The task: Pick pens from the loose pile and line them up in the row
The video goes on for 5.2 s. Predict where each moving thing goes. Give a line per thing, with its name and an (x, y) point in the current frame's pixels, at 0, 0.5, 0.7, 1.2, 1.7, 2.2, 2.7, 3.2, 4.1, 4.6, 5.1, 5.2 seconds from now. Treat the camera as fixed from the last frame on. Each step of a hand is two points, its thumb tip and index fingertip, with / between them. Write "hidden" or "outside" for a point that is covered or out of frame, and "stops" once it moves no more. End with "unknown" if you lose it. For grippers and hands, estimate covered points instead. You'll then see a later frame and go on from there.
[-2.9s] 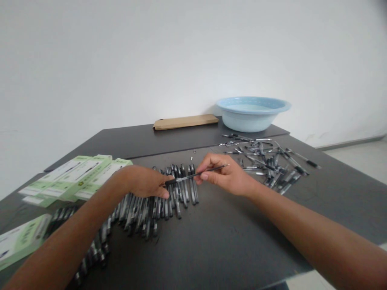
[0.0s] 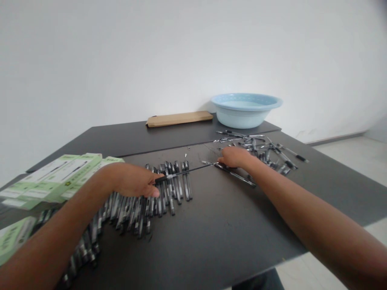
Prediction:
thin black ink refill: (195, 169) (195, 169) (195, 169) (196, 169) (192, 164) stops
small silver pen tip: hidden hidden hidden (217, 149) (214, 147) (212, 148) (210, 149) (209, 150) (208, 152) stops
left hand: (158, 192)/(161, 179) (158, 194)/(158, 187) (159, 194)/(157, 190) (158, 195)/(149, 200) (156, 190)/(147, 196) (155, 188)/(145, 196) (155, 189)/(144, 196) (156, 190)/(146, 197) (158, 191)/(146, 199) (157, 191)/(147, 199) stops
right hand: (218, 161)/(225, 158) (223, 159)/(225, 158) (223, 157)/(223, 156) (221, 153)/(218, 152) (215, 147)/(214, 149) (209, 153)/(209, 154) (210, 157)/(206, 153) (203, 157)/(205, 156) (203, 158)/(204, 159) (202, 158)/(205, 160) stops

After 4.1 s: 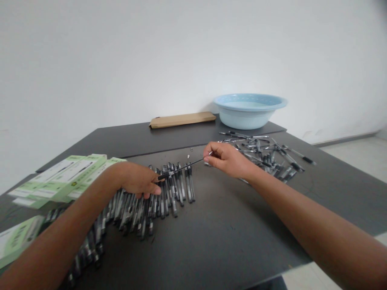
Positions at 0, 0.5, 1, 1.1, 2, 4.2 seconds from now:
thin black ink refill: (192, 164) (193, 163) (192, 165) (192, 165) (190, 167) (187, 172)
right hand: (206, 159)/(207, 160) (205, 159)/(208, 162) (204, 161)/(206, 164) (203, 162)/(206, 164) (206, 159)/(202, 160) (202, 172)/(200, 170)

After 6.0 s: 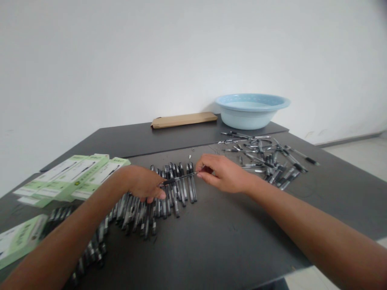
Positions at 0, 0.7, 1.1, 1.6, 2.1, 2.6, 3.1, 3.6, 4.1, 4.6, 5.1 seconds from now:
thin black ink refill: (187, 175) (185, 177) (184, 178) (183, 180) (182, 181) hidden hidden hidden hidden hidden hidden
small silver pen tip: hidden hidden hidden hidden hidden hidden (194, 165) (192, 175) (190, 177) stops
right hand: (201, 176)/(200, 175) (197, 180)/(197, 178) (196, 180)/(196, 180) (195, 181)/(195, 181) (193, 183)/(192, 183) (194, 181)/(192, 179) (198, 170)/(195, 166) (194, 177)/(191, 175) (193, 180)/(191, 178) stops

